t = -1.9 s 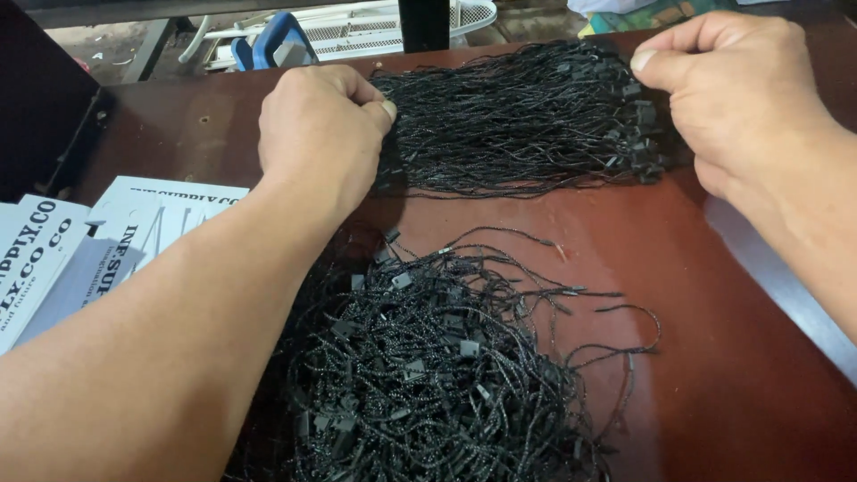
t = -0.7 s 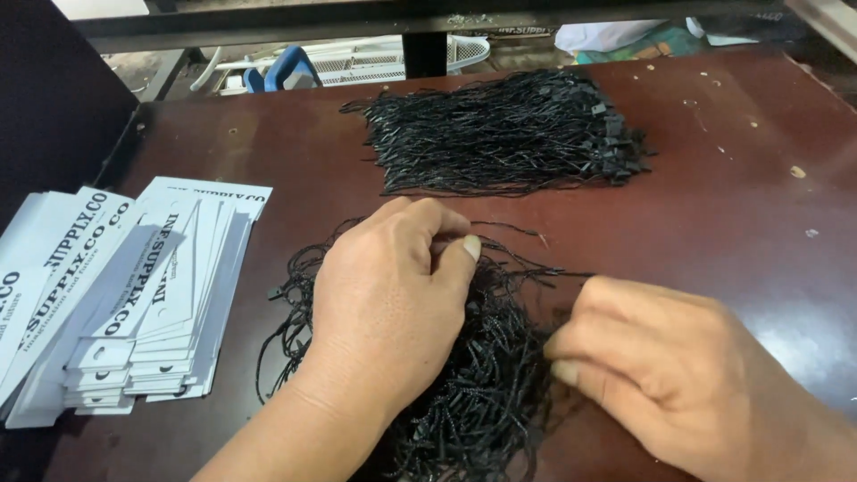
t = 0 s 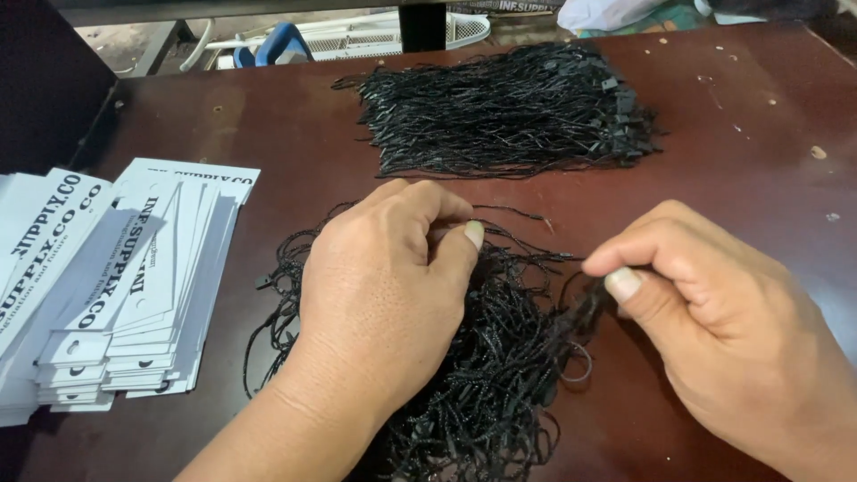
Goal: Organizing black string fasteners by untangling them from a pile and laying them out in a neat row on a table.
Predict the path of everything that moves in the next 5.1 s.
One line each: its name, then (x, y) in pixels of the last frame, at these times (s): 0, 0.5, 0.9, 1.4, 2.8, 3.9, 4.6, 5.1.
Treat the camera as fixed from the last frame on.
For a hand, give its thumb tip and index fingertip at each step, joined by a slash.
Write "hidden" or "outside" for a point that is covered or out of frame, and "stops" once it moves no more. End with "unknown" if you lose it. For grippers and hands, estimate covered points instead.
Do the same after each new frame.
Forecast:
black string fastener: (578, 308) (586, 300) (586, 299) (578, 318) (586, 202) (643, 166) (525, 98) (510, 76)
left hand: (467, 227)/(471, 229) (464, 228)/(470, 236) (465, 226)/(472, 236) (466, 224)/(474, 238) (518, 231)/(531, 278) (635, 202)/(636, 231) (380, 108)/(391, 127) (390, 103)/(393, 115)
right hand: (617, 274)/(593, 271) (628, 277)/(616, 270) (621, 283)/(580, 269) (634, 274)/(630, 255) (683, 149)/(669, 137) (656, 104)/(659, 96) (665, 66)/(667, 63) (616, 49)/(621, 40)

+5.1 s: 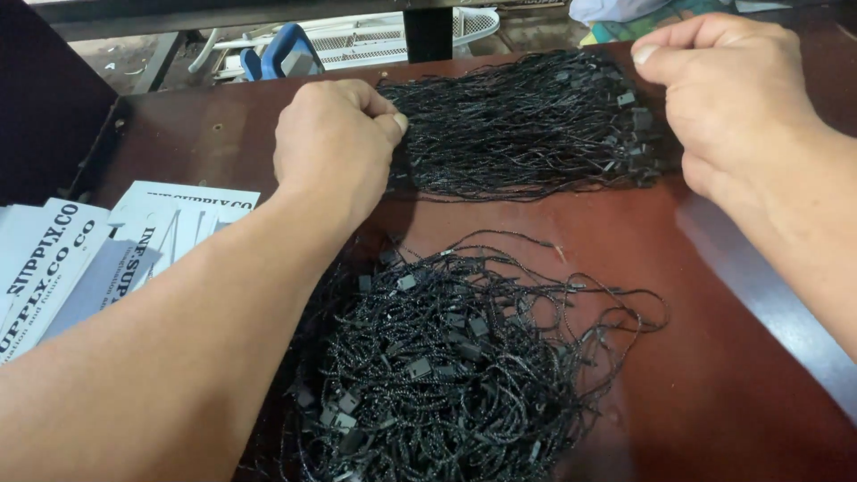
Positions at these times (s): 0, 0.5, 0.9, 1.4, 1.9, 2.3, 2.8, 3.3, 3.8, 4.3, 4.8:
black string fastener: hidden hidden hidden (512, 319) (529, 275) (595, 126) (583, 61) (550, 75) (537, 96) hidden hidden
left hand: (394, 122)/(397, 134) (374, 121)/(385, 115) (475, 267)/(433, 290) (463, 286)/(452, 285) (457, 272)/(457, 268) (512, 181)/(523, 81) (462, 94)/(470, 123) (405, 97)/(410, 117) (411, 117)/(419, 129) (370, 102)/(372, 90) (408, 291)/(430, 291)
right hand: (634, 60)/(639, 51) (678, 70)/(648, 51) (592, 212)/(569, 203) (519, 320)/(518, 315) (580, 251)/(563, 240) (710, 40)/(680, 41) (707, 39)/(694, 26) (687, 36)/(692, 34) (652, 66)/(656, 68) (719, 75)/(694, 41) (582, 265)/(556, 256)

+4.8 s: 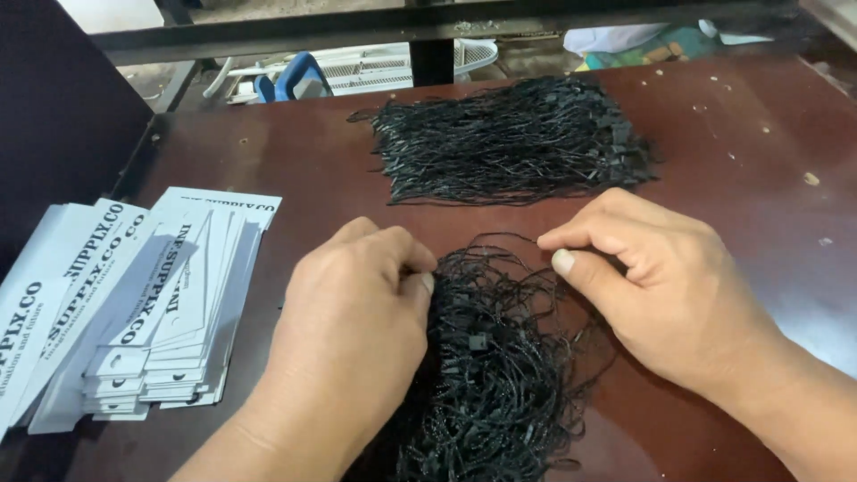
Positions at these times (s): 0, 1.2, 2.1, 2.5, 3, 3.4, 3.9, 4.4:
black string fastener: hidden (559, 228) (600, 198) (616, 219) (548, 142) (523, 107) (506, 125) hidden
left hand: (413, 279)/(432, 281) (490, 275)/(499, 282) (464, 305)/(464, 325) (592, 244)/(515, 103) (420, 172)/(439, 186) (398, 134)/(394, 156) (398, 143)/(398, 155) (359, 169)/(387, 158)
right hand: (564, 257)/(542, 250) (634, 171)/(631, 172) (750, 120)/(728, 106) (659, 190)/(627, 169) (671, 116)/(671, 102) (647, 78)/(644, 73) (606, 106)/(600, 100) (596, 174)/(580, 154)

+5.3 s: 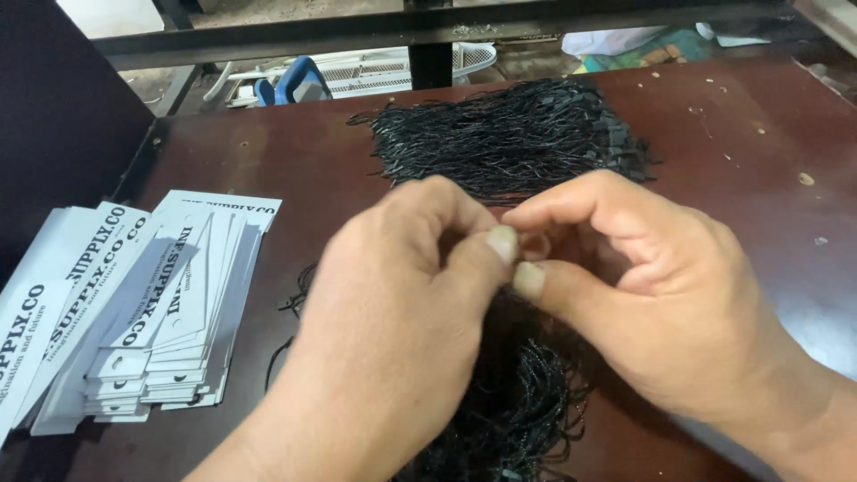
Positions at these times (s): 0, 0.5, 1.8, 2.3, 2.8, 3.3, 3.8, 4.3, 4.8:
left hand: (495, 231)/(489, 270) (516, 262)/(499, 291) (486, 248)/(493, 213) (465, 283)/(489, 224) (488, 294)/(498, 240) (448, 268)/(447, 206) (423, 270)/(421, 214) (452, 223)/(443, 191) (494, 232)/(497, 279)
right hand: (514, 274)/(506, 234) (543, 225)/(551, 240) (512, 251)/(498, 230) (519, 252)/(528, 267) (534, 251)/(501, 245) (535, 252)/(507, 224) (530, 277)/(514, 257) (558, 205)/(552, 209) (563, 263)/(566, 305)

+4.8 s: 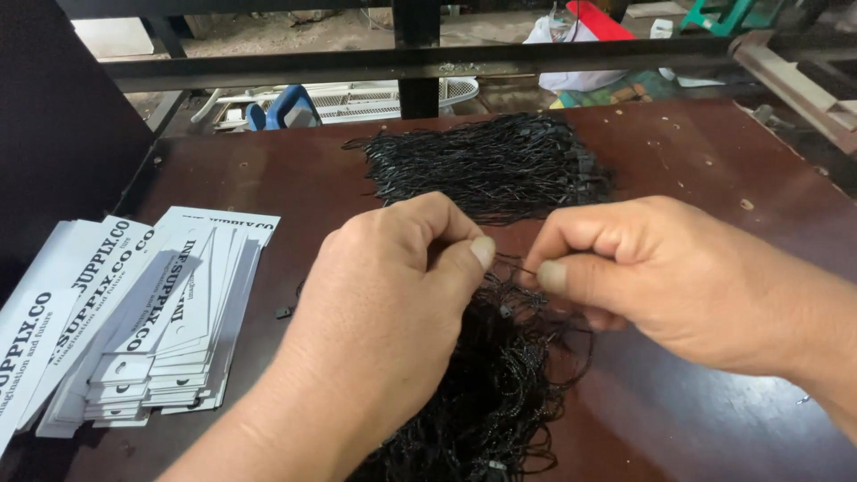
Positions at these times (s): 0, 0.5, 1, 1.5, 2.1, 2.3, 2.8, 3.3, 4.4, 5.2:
black string fastener: (514, 265) (547, 241) (520, 227) (509, 186) (491, 154) (488, 159) hidden hidden hidden hidden
black string fastener: hidden hidden hidden hidden hidden hidden hidden hidden (535, 317) (564, 287)
left hand: (478, 243)/(481, 283) (441, 272)/(439, 306) (387, 233)/(389, 258) (379, 187)/(373, 219) (379, 167)/(382, 180) (378, 169)/(385, 181) (375, 192)/(383, 190) (456, 299)/(440, 301) (424, 287)/(449, 273) (548, 298)/(537, 314)
right hand: (538, 274)/(542, 312) (659, 217)/(637, 194) (645, 214)/(645, 208) (638, 160)/(643, 161) (594, 141)/(593, 140) (589, 149)/(586, 147) (589, 217)/(579, 204) (533, 325)/(506, 300) (550, 317)/(543, 311) (562, 279)/(563, 278)

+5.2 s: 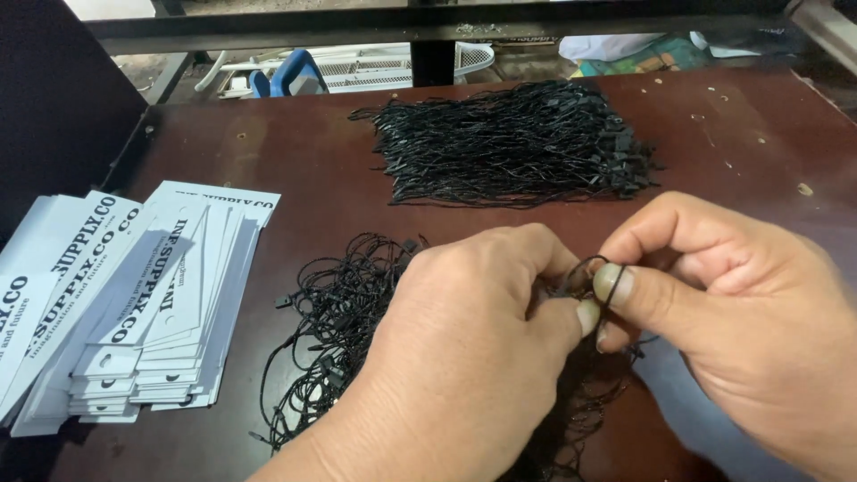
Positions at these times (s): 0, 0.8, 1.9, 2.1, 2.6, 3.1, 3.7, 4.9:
black string fastener: (600, 288) (594, 263) (597, 250) (592, 253) (597, 261) (599, 240) (582, 162) (518, 119)
left hand: (584, 303)/(569, 321) (588, 253)/(555, 294) (574, 244)/(562, 275) (580, 246)/(569, 273) (567, 238)/(562, 264) (662, 231)/(581, 117) (442, 176)/(457, 216) (409, 134)/(415, 148)
right hand: (595, 277)/(596, 275) (596, 247)/(587, 270) (605, 212)/(590, 190) (597, 222)/(582, 238) (614, 219)/(609, 240) (619, 235)/(598, 254) (717, 138)/(719, 125) (625, 99)/(615, 102)

